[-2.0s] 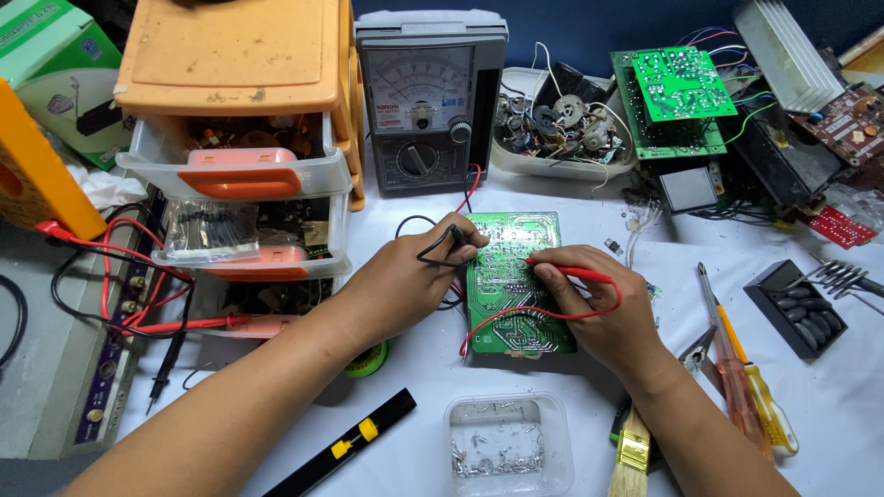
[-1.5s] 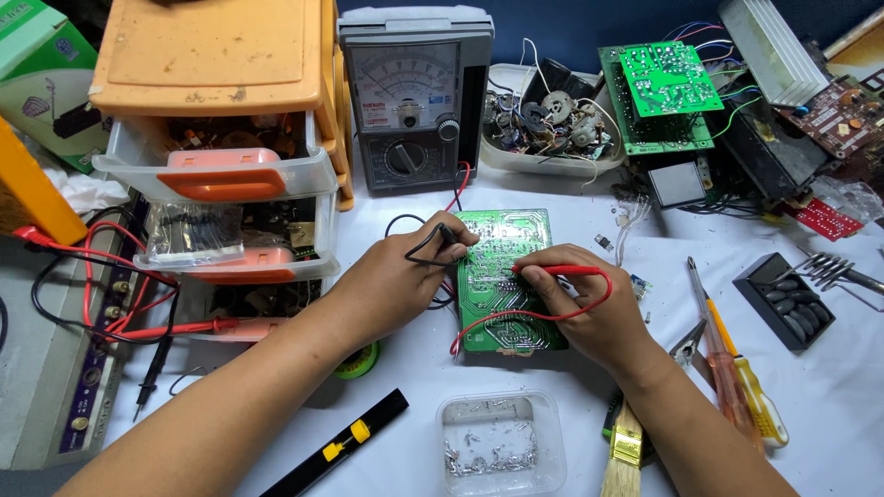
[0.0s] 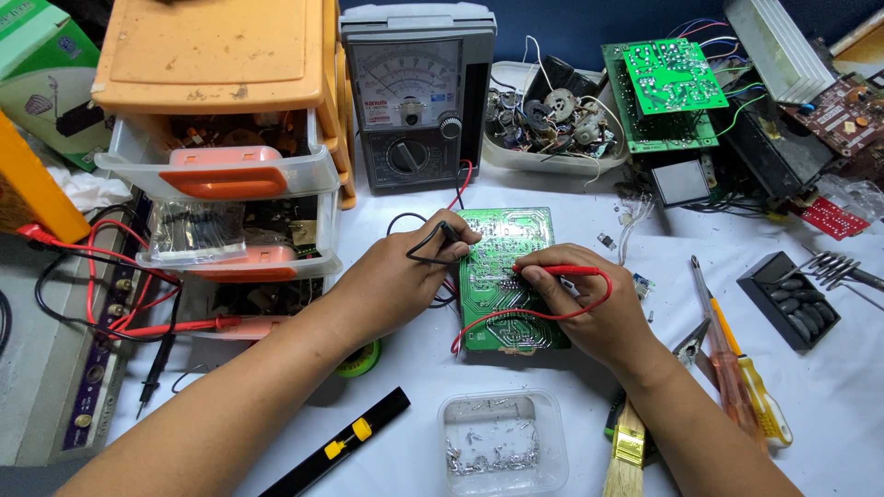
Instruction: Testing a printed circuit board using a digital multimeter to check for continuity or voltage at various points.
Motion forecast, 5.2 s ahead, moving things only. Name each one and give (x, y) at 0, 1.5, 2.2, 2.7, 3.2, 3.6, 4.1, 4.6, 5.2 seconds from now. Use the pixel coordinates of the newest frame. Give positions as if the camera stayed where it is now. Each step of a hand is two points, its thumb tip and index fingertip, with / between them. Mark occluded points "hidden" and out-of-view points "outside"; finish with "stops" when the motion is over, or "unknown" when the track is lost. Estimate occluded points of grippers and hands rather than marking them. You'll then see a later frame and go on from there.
red multimeter test probe: (557, 271) (557, 270) (556, 271) (559, 272) (559, 272) (575, 271) (543, 288) (562, 280) (546, 292)
right hand: (529, 268)/(518, 259) (529, 268)/(519, 261) (528, 267)/(519, 261) (529, 268)/(520, 262) (529, 269)/(520, 265) (541, 268)/(533, 264) (515, 288)/(505, 275) (530, 283)/(518, 278) (516, 297)/(503, 295)

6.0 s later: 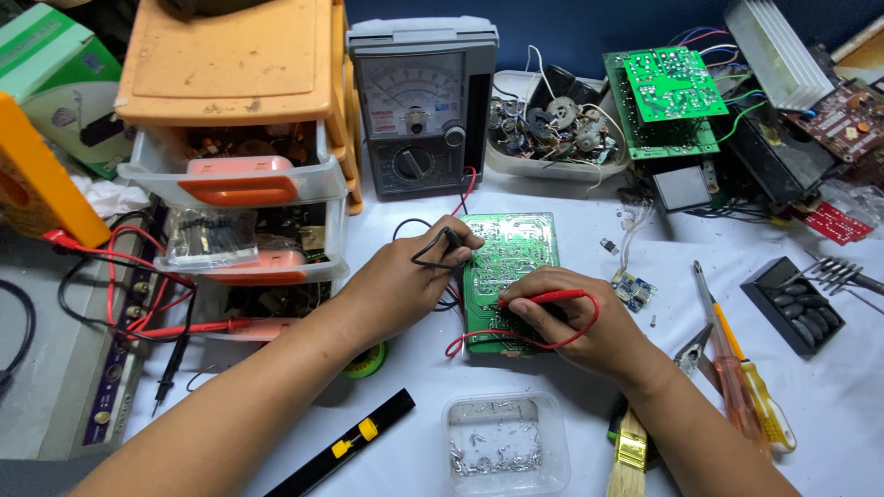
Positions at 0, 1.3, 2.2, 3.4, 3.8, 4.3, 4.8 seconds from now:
red multimeter test probe: (544, 297) (542, 293) (661, 245) (582, 195) (576, 200) (572, 203) (567, 205)
right hand: (513, 302)/(501, 298) (511, 300)/(498, 295) (641, 236)/(617, 239) (561, 187)/(546, 200) (553, 195)/(544, 202) (548, 196)/(539, 203) (545, 200)/(535, 209)

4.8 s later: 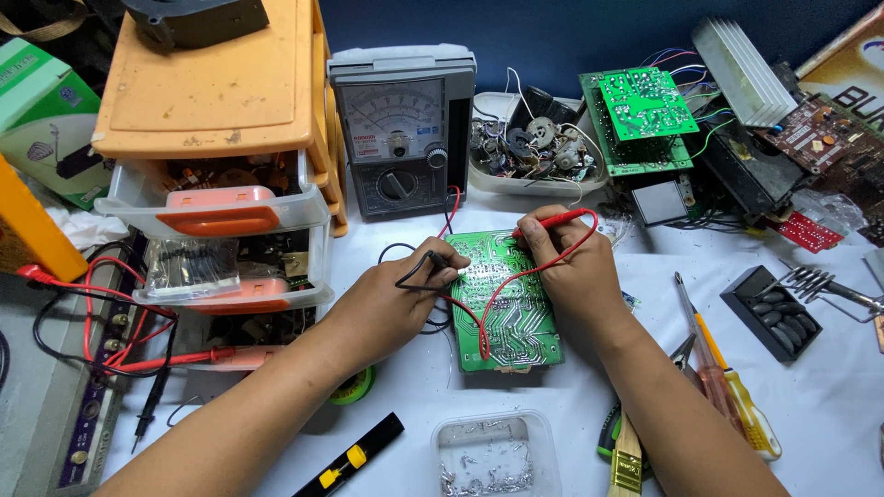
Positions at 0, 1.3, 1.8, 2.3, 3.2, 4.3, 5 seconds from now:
red multimeter test probe: (548, 222) (546, 226) (544, 226) (542, 228) (541, 227) (547, 227) (563, 235)
right hand: (527, 218)/(517, 227) (526, 222)/(516, 231) (520, 224)/(513, 230) (519, 226)/(514, 232) (518, 225)/(512, 232) (524, 222)/(520, 230) (515, 219)/(498, 200)

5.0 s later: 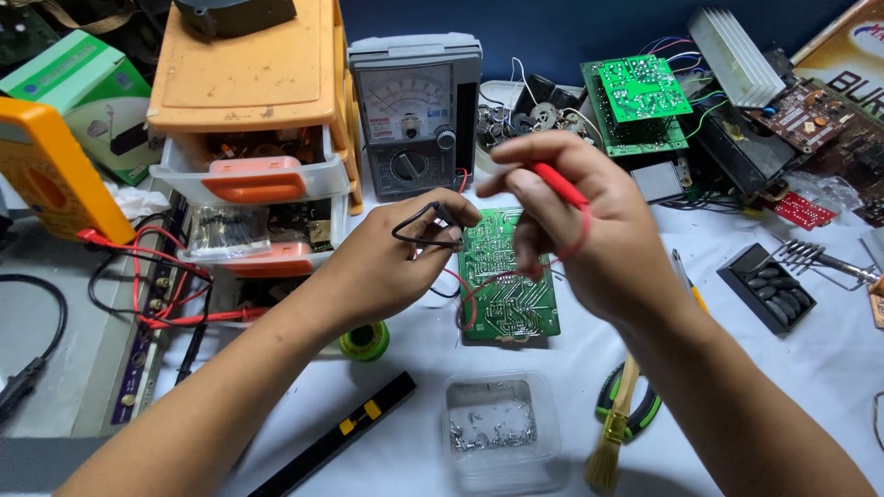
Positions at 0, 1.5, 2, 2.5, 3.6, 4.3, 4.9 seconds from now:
red multimeter test probe: (555, 182) hidden hidden (593, 13) (566, 80) stops
black multimeter test probe: (445, 215) outside hidden hidden hidden hidden hidden
left hand: (449, 238)/(474, 224) (426, 220)/(416, 218) (400, 54)/(401, 83) outside outside outside (295, 5)/outside
right hand: (515, 175)/(500, 161) outside unknown

